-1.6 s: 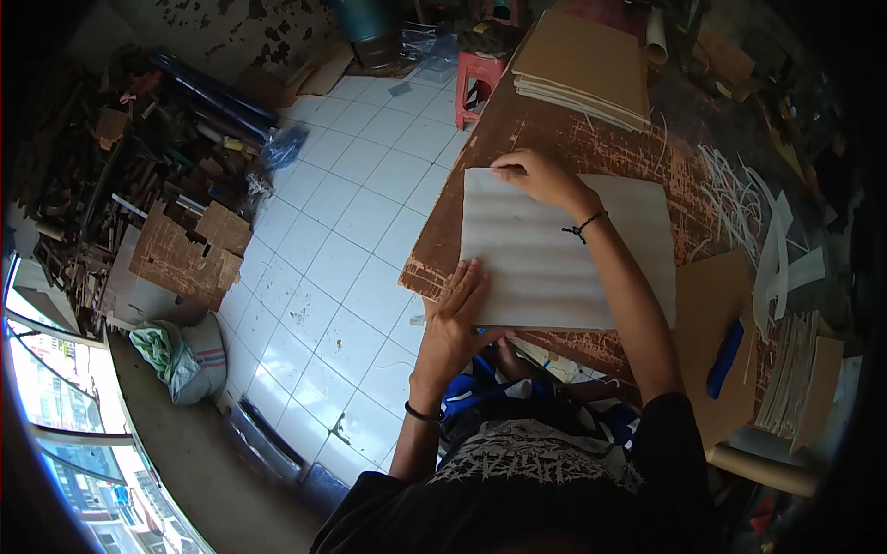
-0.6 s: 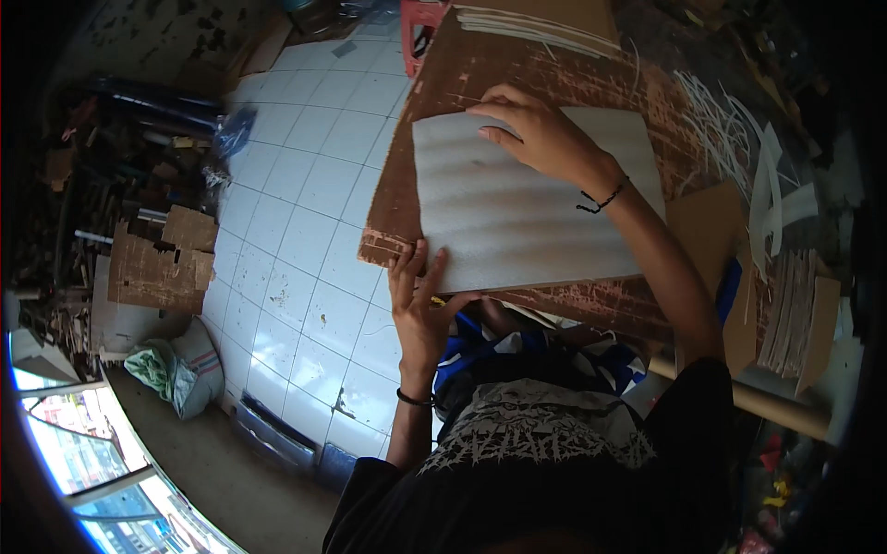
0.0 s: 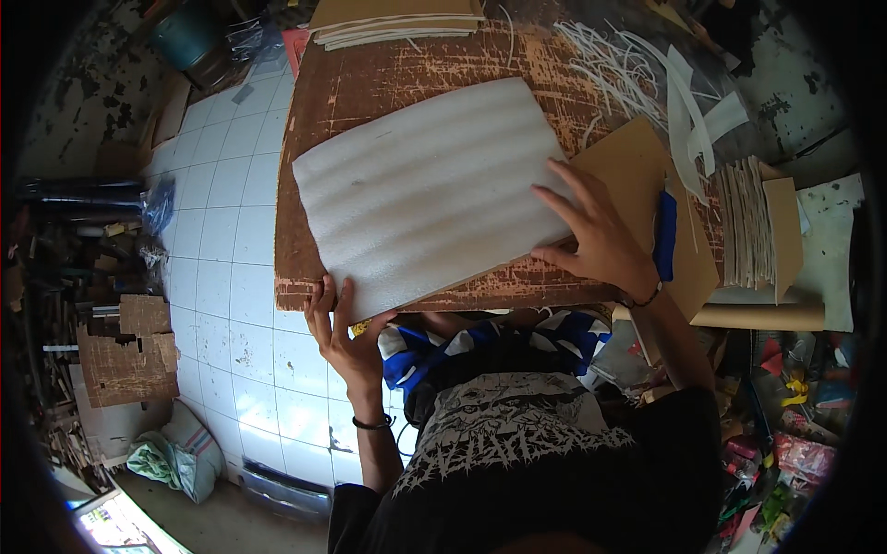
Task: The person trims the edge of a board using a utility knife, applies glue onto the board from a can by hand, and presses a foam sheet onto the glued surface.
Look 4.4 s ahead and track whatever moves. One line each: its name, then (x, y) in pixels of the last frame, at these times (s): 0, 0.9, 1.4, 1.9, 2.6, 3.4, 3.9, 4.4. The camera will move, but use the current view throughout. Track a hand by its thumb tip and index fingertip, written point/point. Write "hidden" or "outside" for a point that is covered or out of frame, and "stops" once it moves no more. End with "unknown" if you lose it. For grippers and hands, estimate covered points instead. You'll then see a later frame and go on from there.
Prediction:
white foam sheet: (432, 197) (417, 200) (415, 201) (402, 203) (409, 202) stops
left hand: (398, 313)/(349, 280) (357, 317)/(317, 287) (352, 319)/(314, 289) (337, 318)/(294, 290) (334, 319)/(301, 291) (298, 311)/(292, 287) (341, 322)/(300, 284) (342, 321)/(300, 285)
right hand: (541, 245)/(535, 197) (534, 238)/(555, 196) (546, 233)/(558, 208) (532, 234)/(542, 205) (552, 214)/(554, 199) (550, 257)/(551, 249) (547, 256)/(551, 248) (443, 245)/(442, 219)

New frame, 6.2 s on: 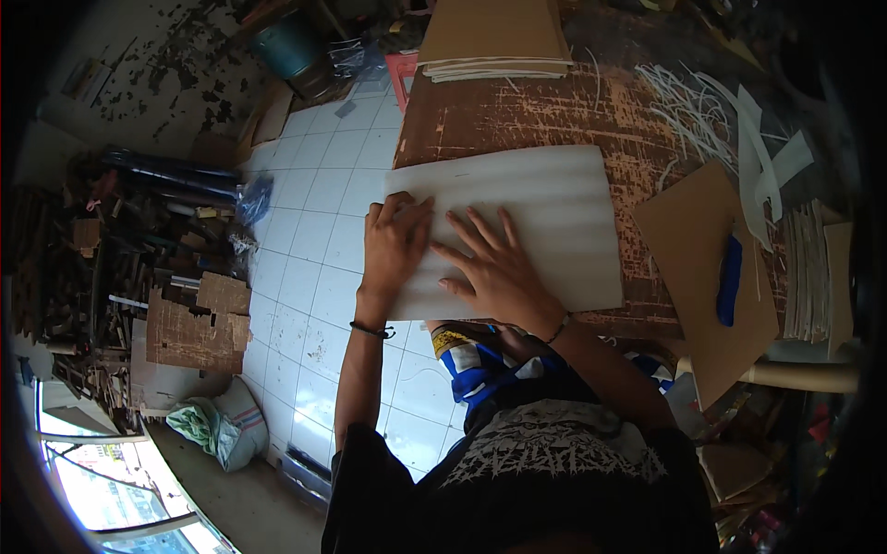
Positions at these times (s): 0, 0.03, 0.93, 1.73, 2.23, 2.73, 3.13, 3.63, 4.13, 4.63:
white foam sheet: (506, 230) (506, 230) (506, 230) (506, 230) (496, 232) (506, 236) (551, 226) (550, 220) (528, 222) (526, 218)
left hand: (431, 220)/(436, 199) (429, 221)/(434, 199) (429, 230)/(427, 197) (422, 222)/(401, 192) (394, 209)/(380, 191) (430, 231)/(430, 209) (426, 214)/(427, 206) (423, 214)/(427, 203) (432, 224)/(430, 215) (429, 213)/(428, 210)
right hand: (445, 282)/(440, 243) (446, 281)/(440, 241) (556, 246)/(558, 201) (445, 213)/(431, 184) (447, 199)/(445, 154) (513, 153)/(499, 153) (541, 138)/(530, 132) (543, 136)/(529, 129) (530, 138)/(520, 132) (528, 136)/(516, 123)

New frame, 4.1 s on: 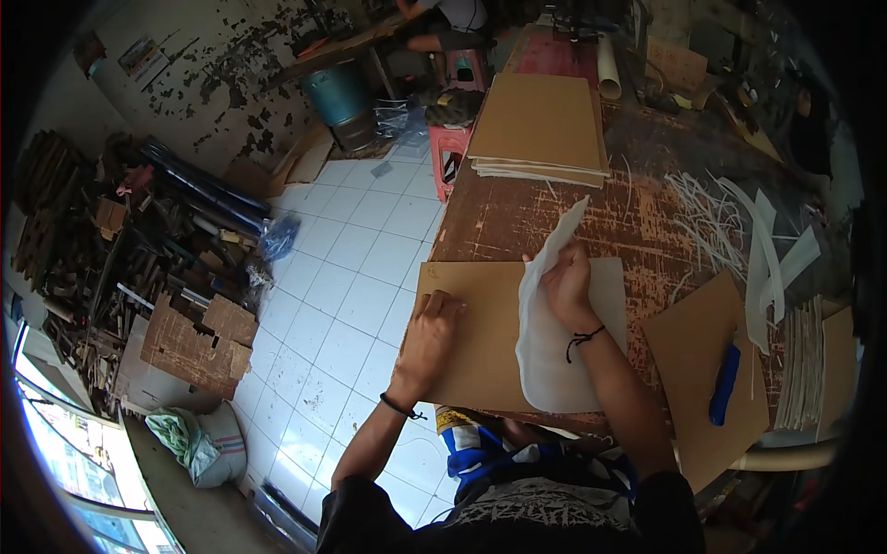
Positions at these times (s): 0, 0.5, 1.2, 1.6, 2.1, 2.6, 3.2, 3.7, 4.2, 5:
white foam sheet: (546, 321) (544, 318) (551, 322) (548, 322) (552, 321) (550, 320) (521, 318) (515, 311) (509, 312) (541, 317)
left hand: (459, 315)/(459, 306) (458, 303)/(457, 300) (458, 307)/(457, 298) (456, 308)/(457, 296) (458, 305)/(462, 297) (461, 309)/(462, 301) (458, 311)/(461, 301) (434, 320)/(452, 296) (450, 310)/(461, 291) (455, 314)/(461, 305)
right hand: (561, 246)/(553, 238) (560, 244)/(550, 229) (562, 242)/(555, 233) (561, 242)/(553, 231) (563, 242)/(553, 229) (562, 241)/(552, 227) (547, 251)/(535, 231) (540, 249)/(531, 245) (539, 249)/(529, 247) (554, 239)/(541, 226)

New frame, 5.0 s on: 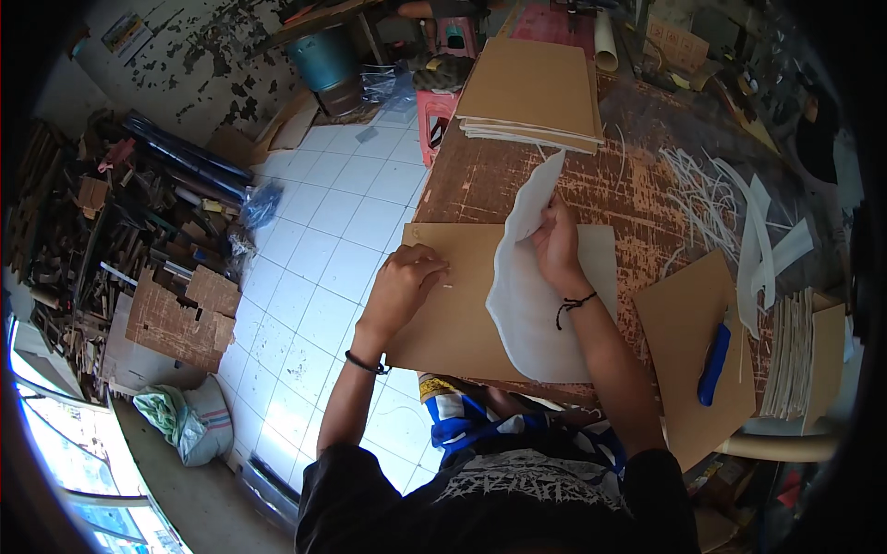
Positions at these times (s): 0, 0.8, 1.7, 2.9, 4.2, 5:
white foam sheet: (529, 284) (507, 286) (559, 290) (561, 288) (548, 281) (484, 267)
left hand: (440, 279)/(447, 269) (446, 274)/(455, 256) (449, 278)/(451, 267) (448, 278)/(451, 269) (443, 278)/(444, 272) (441, 359)/(453, 341)
right hand: (545, 205)/(532, 191) (536, 209)/(523, 202) (551, 200)/(542, 199) (552, 197)/(543, 198) (546, 201)/(532, 190) (519, 207)/(514, 208)

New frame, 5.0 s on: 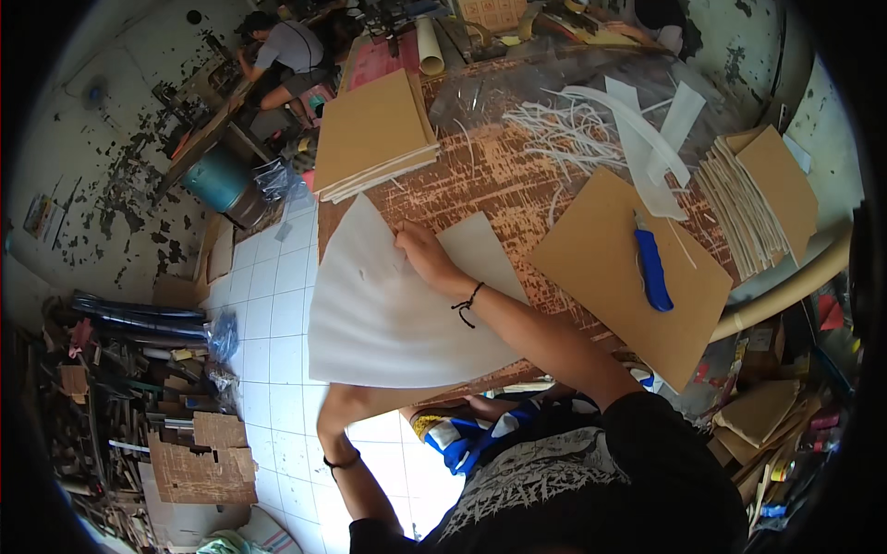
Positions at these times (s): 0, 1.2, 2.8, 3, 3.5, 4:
white foam sheet: (405, 305) (436, 317) (421, 318) stops
yellow glue can: hidden hidden (796, 458) (796, 458) (796, 458) (811, 445)
left hand: (387, 398)/(393, 380) (399, 347)/(364, 316) (314, 328)/(297, 312) (318, 335)/(308, 323) (332, 333)/(324, 324) (287, 364)/(278, 349)
right hand: (395, 242)/(393, 245) (389, 297)/(378, 283) (682, 309)/(685, 293) (792, 386)/(794, 382) (787, 478)/(797, 474) unknown

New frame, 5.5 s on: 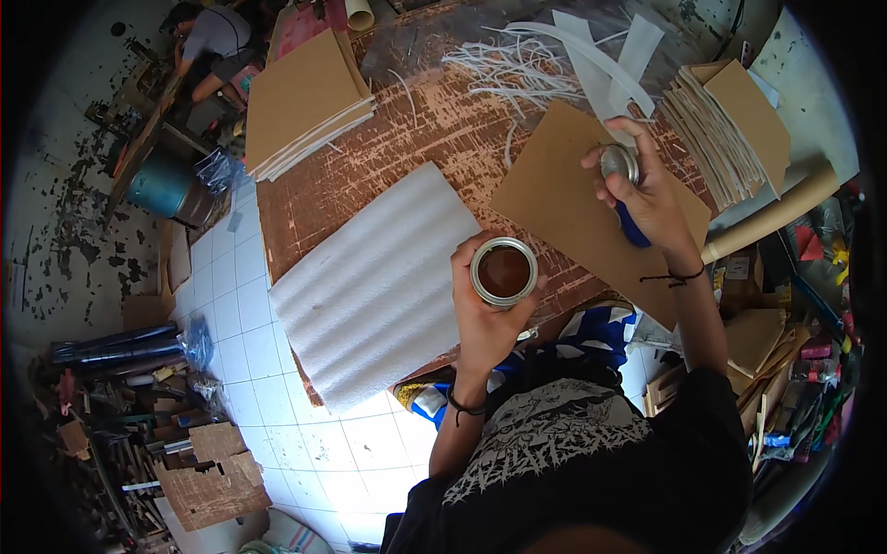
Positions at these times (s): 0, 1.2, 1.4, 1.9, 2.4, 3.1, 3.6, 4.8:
white foam sheet: (381, 284) (391, 285) (395, 289) (200, 479) (255, 482) (306, 460) (308, 434) (326, 409)
yellow glue can: (503, 273) (571, 205) stops
round metal can lid: (618, 166) (574, 158) stops
left hand: (542, 280)/(489, 237) (441, 369)/(415, 321) (409, 368)/(397, 345) (255, 533)/(249, 526) (291, 520)/(288, 515) (302, 491)/(302, 483) (330, 438)/(325, 434) (323, 424)/(323, 425)
right hand: (601, 181)/(601, 142) (582, 224)/(583, 170) (580, 231)/(584, 189) (591, 204)/(594, 188) (610, 179)/(602, 178) outside/(648, 7) (470, 269)/(459, 269) (591, 200)/(593, 195)

